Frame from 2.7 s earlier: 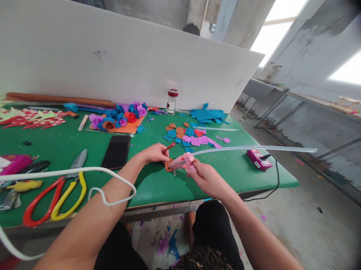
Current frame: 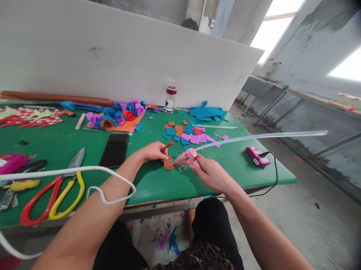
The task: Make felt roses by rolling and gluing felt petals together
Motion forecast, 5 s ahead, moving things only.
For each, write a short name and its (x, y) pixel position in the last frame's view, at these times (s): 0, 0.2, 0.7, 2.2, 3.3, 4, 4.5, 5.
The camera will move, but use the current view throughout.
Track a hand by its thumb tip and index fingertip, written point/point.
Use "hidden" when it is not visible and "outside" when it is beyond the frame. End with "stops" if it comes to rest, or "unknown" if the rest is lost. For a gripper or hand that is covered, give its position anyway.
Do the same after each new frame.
pink hot glue gun: (188, 157) (192, 156) (183, 159) (209, 152) (215, 155) (216, 157) stops
brown felt petal: (169, 164) (169, 164) (169, 164) (169, 160) (170, 158) (159, 142) (164, 132) (177, 121)
rolled brown felt rose bud: (168, 146) (168, 145) (168, 145) (166, 143) (165, 140) (149, 130) (149, 125) (166, 114)
left hand: (170, 161)/(165, 160) (170, 160)/(165, 159) (169, 161)/(166, 160) (170, 156)/(166, 157) (170, 153)/(167, 154) (157, 138)/(153, 140) (157, 134)/(154, 134) (167, 121)/(162, 122)
right hand: (192, 164)/(192, 166) (194, 162)/(194, 165) (186, 167)/(186, 167) (215, 153)/(216, 159) (216, 152)/(219, 153) (175, 129)/(170, 136) (167, 132)/(165, 137) (180, 123)/(176, 130)

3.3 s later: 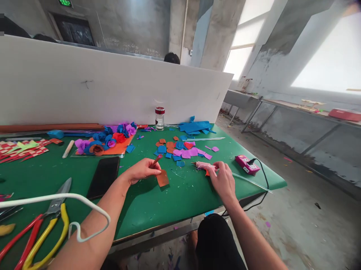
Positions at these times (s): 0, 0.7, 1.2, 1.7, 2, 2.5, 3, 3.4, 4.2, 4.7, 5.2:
brown felt petal: (162, 178) (150, 164) (155, 153) (166, 141) (171, 139) stops
rolled brown felt rose bud: (156, 160) (141, 152) (141, 147) (156, 136) (160, 134) (163, 136) (166, 139) stops
left hand: (163, 173)/(160, 174) (149, 159)/(146, 161) (148, 155)/(146, 156) (157, 142)/(152, 144) (161, 141)/(156, 145) (166, 145)/(161, 147) (170, 149)/(165, 151) stops
right hand: (207, 166)/(211, 166) (166, 149)/(162, 155) (159, 152)/(157, 157) (170, 142)/(167, 149) (173, 139)/(169, 143) (174, 139)/(169, 146) (174, 141)/(175, 150) (173, 141)/(174, 151) (173, 141)/(172, 150) (173, 141)/(173, 150) (174, 139)/(169, 148)

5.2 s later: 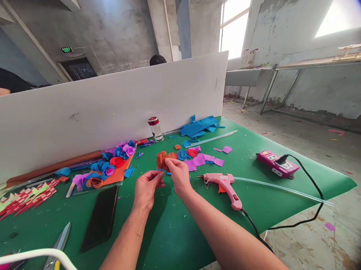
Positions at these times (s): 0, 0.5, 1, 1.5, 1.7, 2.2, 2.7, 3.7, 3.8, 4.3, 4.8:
brown felt petal: (162, 160) (162, 160) (162, 160) (163, 160) (163, 160) (165, 159) (165, 159) (161, 160) (161, 161) (157, 160) (152, 162)
rolled brown felt rose bud: (159, 161) (158, 161) (158, 161) (159, 162) (158, 162) (159, 162) (157, 160) (158, 162) (157, 162) (153, 162) (149, 164)
left hand: (166, 173)/(163, 173) (167, 173)/(163, 173) (167, 173)/(163, 173) (166, 174)/(163, 173) (165, 173)/(163, 173) (165, 173)/(163, 173) (162, 171)/(160, 171) (165, 172)/(162, 173) (165, 172)/(161, 173) (161, 172)/(158, 173) (149, 169)/(152, 170)
right hand: (166, 158)/(165, 169) (166, 159)/(165, 170) (166, 161)/(164, 163) (166, 161)/(164, 165) (167, 160)/(165, 165) (169, 159)/(166, 163) (170, 159)/(166, 163) (164, 161)/(163, 165) (165, 161)/(163, 165) (156, 169)/(159, 161) (151, 171)/(157, 162)

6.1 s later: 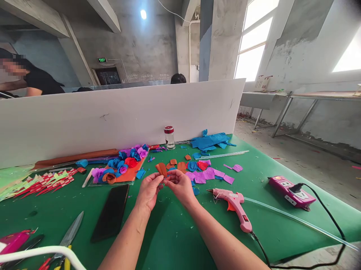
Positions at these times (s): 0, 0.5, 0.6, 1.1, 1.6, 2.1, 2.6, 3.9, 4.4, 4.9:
rolled brown felt rose bud: (162, 170) (165, 167) (165, 167) (163, 168) (160, 166) (158, 168) (164, 172) (170, 175) (170, 169) (166, 167)
left hand: (166, 175)/(164, 176) (166, 173)/(169, 175) (166, 173)/(168, 176) (166, 175)/(166, 176) (166, 176)/(164, 177) (165, 175)/(161, 178) (167, 176)/(161, 179) (171, 178)/(171, 179) (173, 179)/(173, 178) (172, 176)/(169, 178)
right hand: (162, 183)/(167, 176) (168, 176)/(170, 170) (167, 176)/(171, 170) (166, 179)/(168, 174) (163, 182)/(164, 177) (162, 184)/(163, 177) (161, 182)/(162, 172) (169, 173)/(170, 176) stops

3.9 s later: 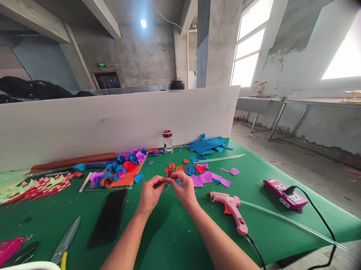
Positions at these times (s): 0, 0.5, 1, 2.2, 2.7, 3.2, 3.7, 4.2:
rolled brown felt rose bud: (168, 178) (169, 173) (164, 171) (168, 175) (171, 173) (170, 172) (167, 174) (164, 177)
left hand: (170, 182)/(170, 183) (172, 183)/(171, 182) (170, 180)/(168, 182) (170, 183)/(170, 184) (158, 184)/(160, 187) (162, 177)/(162, 182) (166, 180)/(166, 176) (168, 181)/(167, 179)

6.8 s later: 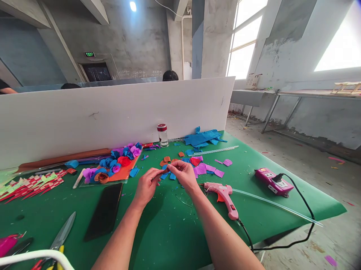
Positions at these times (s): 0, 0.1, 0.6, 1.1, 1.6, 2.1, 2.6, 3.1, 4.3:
rolled brown felt rose bud: (166, 170) (166, 170) (164, 170) (163, 170) (164, 171) (163, 172) (164, 172) (161, 168) (147, 163)
left hand: (163, 174)/(167, 172) (162, 174)/(168, 172) (159, 172)/(163, 171) (158, 172)/(161, 170) (160, 173)/(164, 172) (161, 173)/(166, 173) (160, 174)/(165, 173) (159, 172)/(161, 171) (155, 170)/(153, 171)
right hand: (169, 166)/(168, 169) (169, 166)/(169, 170) (171, 161)/(167, 166) (167, 166)/(165, 169) (169, 166)/(169, 170) (166, 168)/(166, 172) (168, 168)/(167, 173) (172, 161)/(169, 165) (174, 159)/(170, 165)

